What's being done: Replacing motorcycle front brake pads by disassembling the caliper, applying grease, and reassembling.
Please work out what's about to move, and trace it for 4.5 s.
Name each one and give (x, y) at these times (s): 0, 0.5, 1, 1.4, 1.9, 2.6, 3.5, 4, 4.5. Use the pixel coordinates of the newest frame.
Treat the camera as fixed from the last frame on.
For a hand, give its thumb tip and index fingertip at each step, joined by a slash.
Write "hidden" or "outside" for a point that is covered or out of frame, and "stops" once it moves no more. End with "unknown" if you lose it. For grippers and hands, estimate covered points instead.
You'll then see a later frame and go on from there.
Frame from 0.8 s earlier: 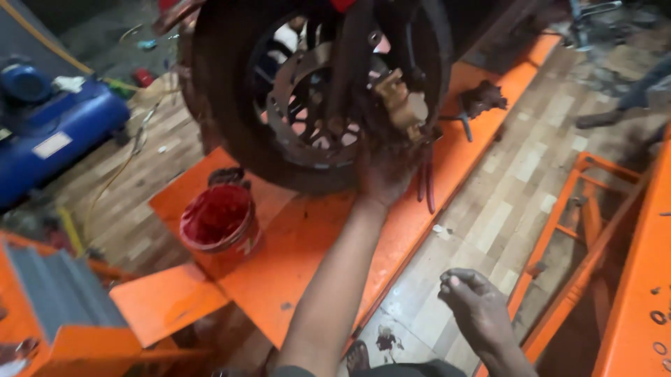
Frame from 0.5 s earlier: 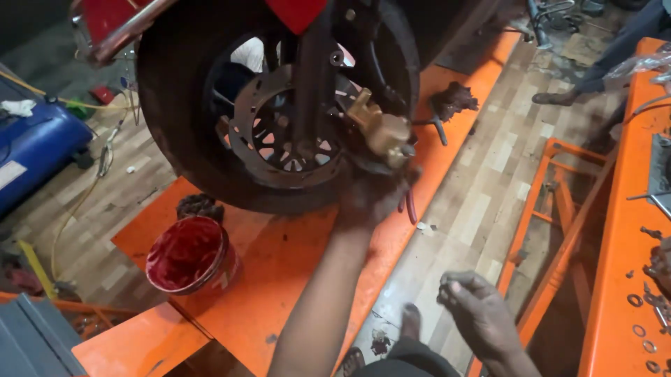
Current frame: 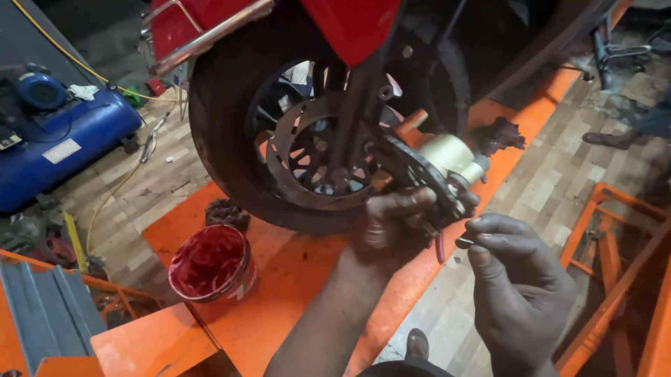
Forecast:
gold brake caliper with black bracket: (432, 173) (480, 162) (472, 160) (475, 163) (461, 166) (462, 169) (453, 177) (450, 182) (448, 180)
small metal retaining clip: (465, 241) (493, 241) (490, 237) (485, 237) hidden hidden hidden hidden hidden
left hand: (422, 201)/(447, 174) (484, 183)/(509, 181) (469, 175)/(498, 166) (472, 178)/(496, 171) (477, 190)/(484, 184) (461, 193)/(474, 183) (450, 201)/(458, 186) (438, 199)/(452, 166) (436, 194)/(447, 162)
right hand: (476, 250)/(481, 245) (498, 248)/(505, 251) (494, 245)/(503, 246) (491, 244)/(500, 246) (470, 231)/(479, 221) (480, 242)/(472, 223) (459, 242)/(467, 238) (455, 248)/(461, 250) (459, 248)/(464, 252)

